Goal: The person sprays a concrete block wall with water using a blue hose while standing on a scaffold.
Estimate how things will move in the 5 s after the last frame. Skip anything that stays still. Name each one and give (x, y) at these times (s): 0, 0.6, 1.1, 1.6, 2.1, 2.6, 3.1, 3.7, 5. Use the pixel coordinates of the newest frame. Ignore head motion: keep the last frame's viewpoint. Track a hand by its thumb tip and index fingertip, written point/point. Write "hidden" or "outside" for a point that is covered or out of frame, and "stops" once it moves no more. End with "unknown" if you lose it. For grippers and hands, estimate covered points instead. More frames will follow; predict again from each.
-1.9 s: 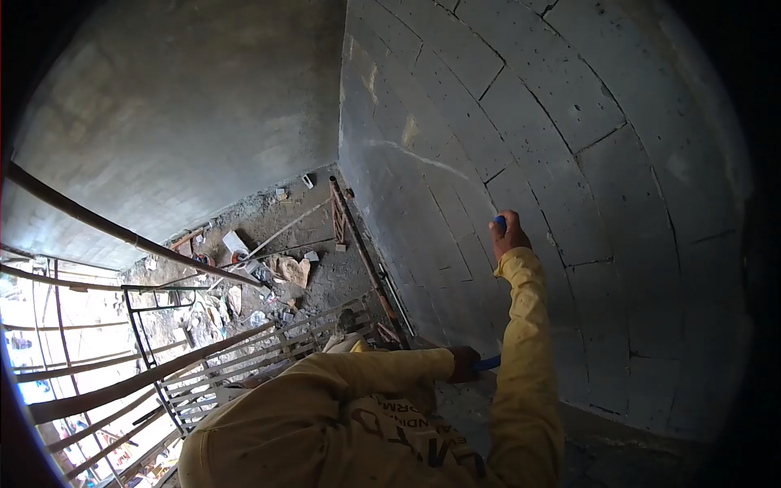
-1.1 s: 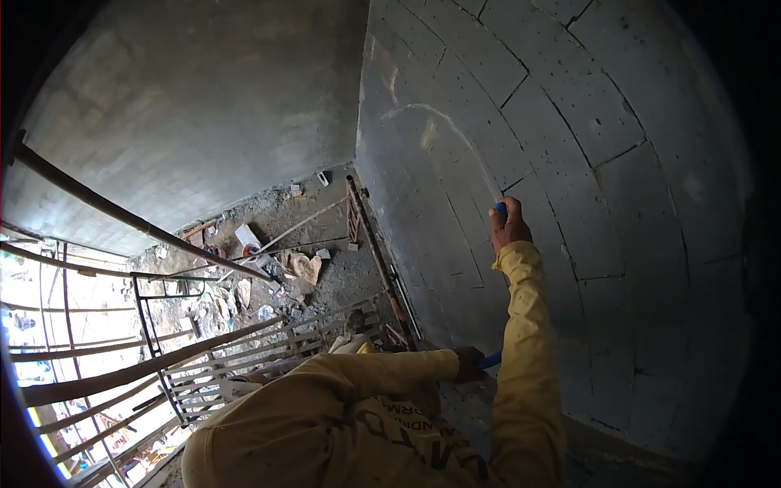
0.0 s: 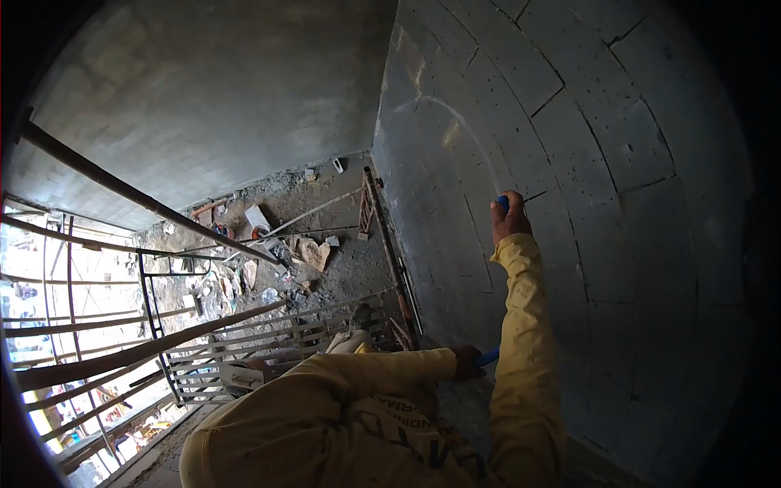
blue water hose: (491, 356) (487, 356) (487, 356) (486, 355) (484, 355) (486, 359) (510, 367) (513, 386) (541, 393)
left hand: (483, 374)/(475, 367) (481, 372)/(474, 364) (481, 371)/(474, 364) (480, 370)/(477, 363) (479, 370)/(478, 362) (481, 372)/(478, 365) (488, 383)/(483, 372) (490, 398)/(484, 390) (496, 410)/(489, 400)
right hand: (495, 204)/(507, 195) (489, 201)/(501, 192) (482, 201)/(494, 193) (481, 198)/(492, 190) (483, 194)/(495, 186) (490, 198)/(502, 189) (571, 225)/(583, 217) (580, 253)/(589, 245) (632, 308)/(628, 297)

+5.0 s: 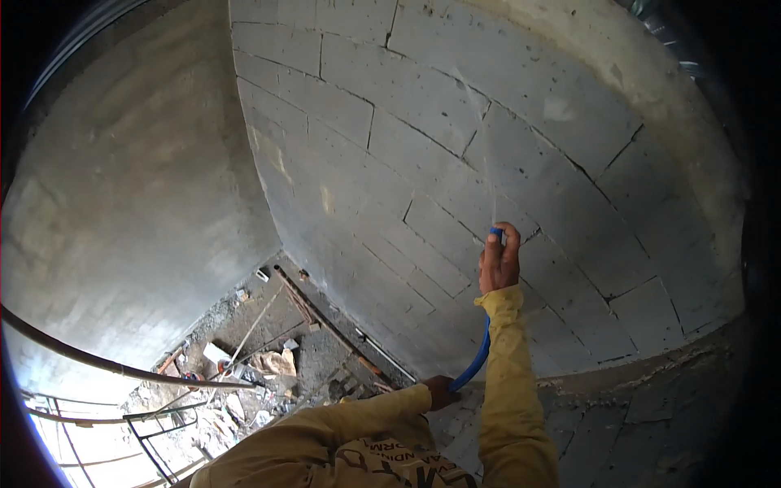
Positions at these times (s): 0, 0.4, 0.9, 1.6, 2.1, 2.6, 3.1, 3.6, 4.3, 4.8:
blue water hose: (480, 359) (476, 361) (474, 358) (462, 350) (454, 346) (448, 345) (444, 348) (461, 370) (495, 369) (491, 401)
left hand: (462, 397)/(454, 394) (462, 396)/(452, 394) (462, 394)/(452, 391) (456, 389)/(447, 388) (452, 386)/(443, 384) (450, 383)/(438, 384) (448, 382)/(437, 382) (453, 400)/(447, 392) (463, 411)/(454, 403) (463, 423)/(455, 415)
right hand: (495, 235)/(494, 230) (483, 237)/(483, 230) (470, 234)/(473, 225) (462, 228)/(464, 219) (445, 224)/(452, 214) (424, 223)/(430, 213) (415, 221)/(422, 212) (438, 237)/(448, 228) (508, 250)/(510, 250) (498, 280)/(506, 275)

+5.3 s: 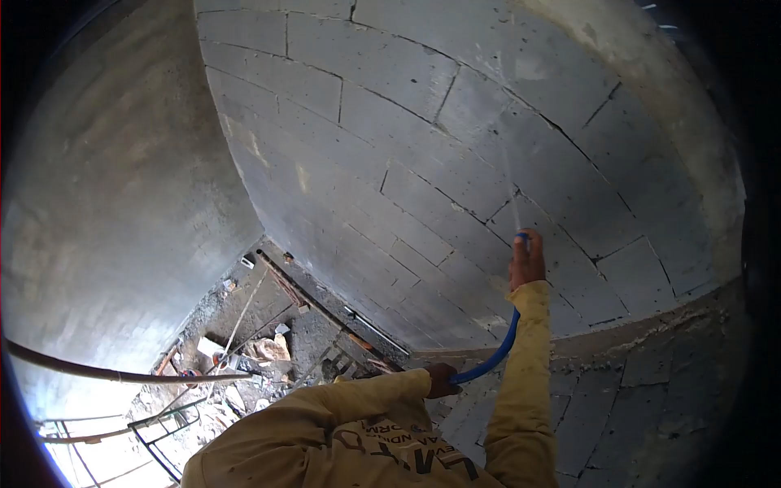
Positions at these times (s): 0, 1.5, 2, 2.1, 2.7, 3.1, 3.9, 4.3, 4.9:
blue water hose: (499, 355) (507, 334) (520, 353) (518, 353) (476, 322) (452, 304) (424, 297) (437, 324) (483, 354)
left hand: (458, 391)/(451, 384) (475, 373)/(463, 371) (479, 386)/(467, 381) (479, 388)/(467, 384) (460, 362)/(449, 360) (446, 348)/(435, 348) (430, 343)/(419, 344) (434, 358)/(426, 357) (442, 392)/(435, 385)
right hand: (521, 237)/(521, 235) (568, 229)/(568, 221) (585, 254)/(584, 247) (571, 249)/(572, 242) (492, 200)/(497, 190) (438, 181)/(444, 170) (389, 177)/(393, 167) (397, 187)/(407, 179) (493, 235)/(497, 231)

